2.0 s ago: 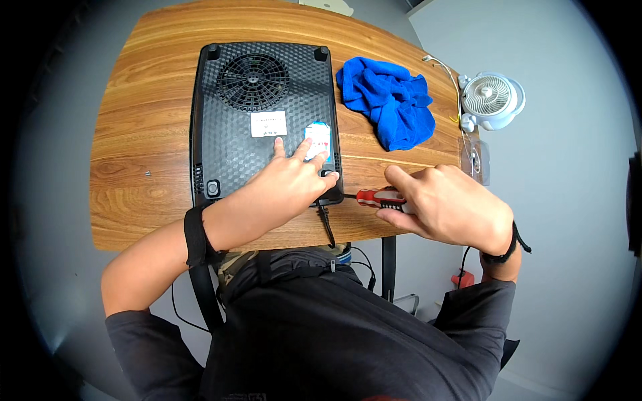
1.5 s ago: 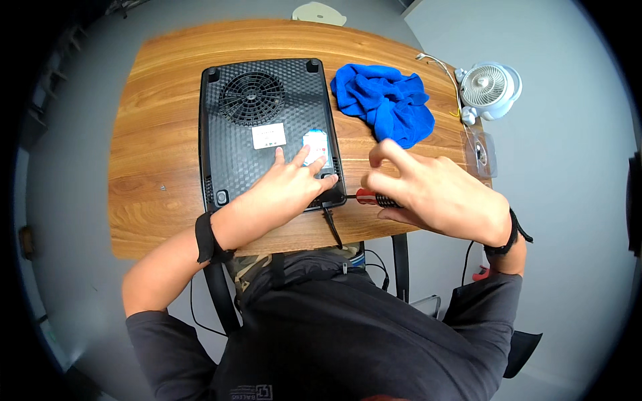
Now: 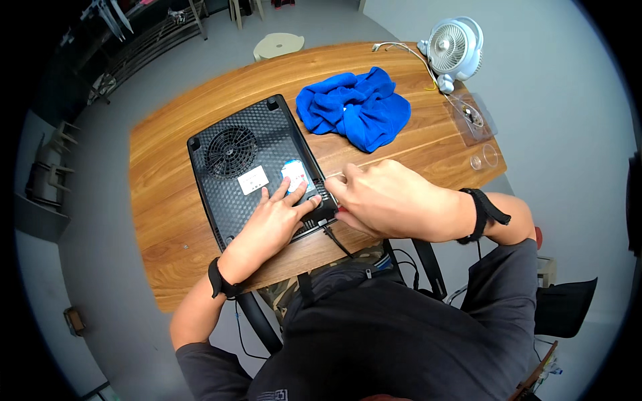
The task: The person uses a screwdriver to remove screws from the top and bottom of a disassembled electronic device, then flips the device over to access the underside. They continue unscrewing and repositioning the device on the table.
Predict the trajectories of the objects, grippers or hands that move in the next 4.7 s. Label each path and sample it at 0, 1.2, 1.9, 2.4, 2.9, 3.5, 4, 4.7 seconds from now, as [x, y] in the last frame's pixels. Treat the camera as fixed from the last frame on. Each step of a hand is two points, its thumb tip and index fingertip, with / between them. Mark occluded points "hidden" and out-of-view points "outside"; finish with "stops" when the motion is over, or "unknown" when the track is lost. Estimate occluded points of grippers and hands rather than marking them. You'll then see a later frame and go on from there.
right hand: [350, 206]/[350, 189] [342, 215]/[350, 197] [348, 207]/[348, 187] [348, 215]/[345, 192] [349, 211]/[352, 192] [355, 213]/[350, 194] [363, 217]/[350, 198] [361, 216]/[351, 200]

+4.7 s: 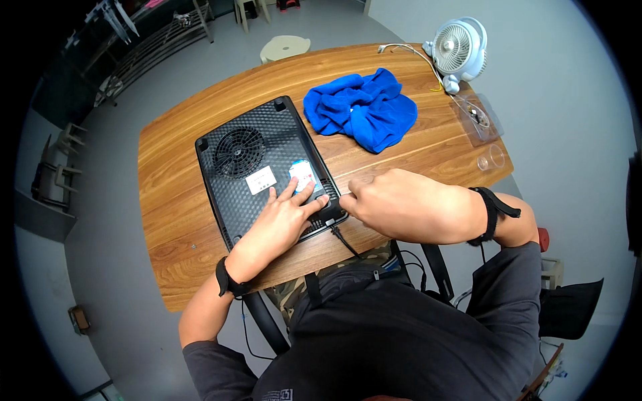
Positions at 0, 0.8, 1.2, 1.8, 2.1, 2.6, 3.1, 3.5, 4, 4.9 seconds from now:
flag-patterned screwdriver: hidden [347, 210] [349, 212] [351, 210] [350, 211] [349, 212] [344, 185] [282, 184] [261, 192] [271, 192]
right hand: [368, 215]/[358, 199] [368, 214]/[367, 203] [372, 213]/[363, 202] [366, 212]/[360, 194] [369, 212]/[356, 200] [380, 216]/[370, 207] [369, 197]/[377, 170] [304, 188]/[299, 162] [279, 193]/[273, 170] [292, 194]/[281, 172]

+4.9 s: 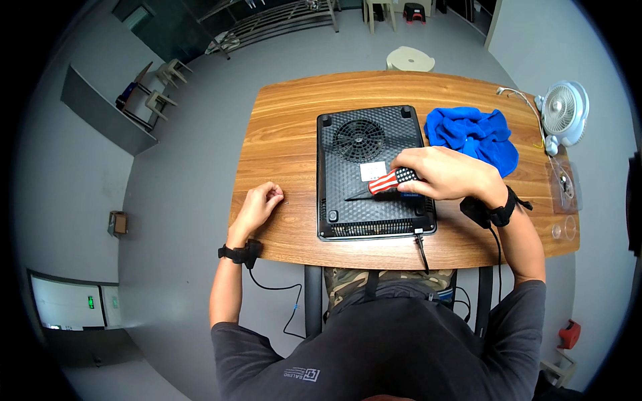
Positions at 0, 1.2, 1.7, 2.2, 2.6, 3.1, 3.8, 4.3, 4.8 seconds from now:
flag-patterned screwdriver: [383, 183] [384, 169] [387, 170] [385, 147] [358, 86] [330, 84] [322, 90] [319, 94] [315, 95]
small metal screw: hidden [329, 183] [331, 186] [326, 161] [307, 102] [297, 103] [296, 107] hidden hidden
left hand: [281, 197]/[279, 195] [324, 187]/[328, 182] [328, 188]/[332, 184] [315, 165]/[317, 150] [336, 178]/[337, 146] [342, 184]/[343, 152] stops
right hand: [402, 192]/[398, 170] [408, 180]/[402, 156] [409, 180]/[404, 159] [407, 154]/[402, 134] [375, 85]/[376, 74] [343, 81]/[338, 71] [334, 83]/[325, 76] [327, 89]/[326, 80] [309, 89]/[318, 76]

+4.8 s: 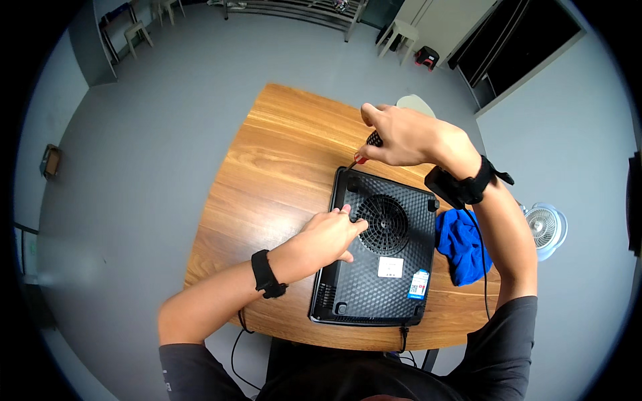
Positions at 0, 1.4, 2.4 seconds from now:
right hand: [363, 143]/[377, 130] [357, 140]/[368, 145] [358, 135]/[364, 145]

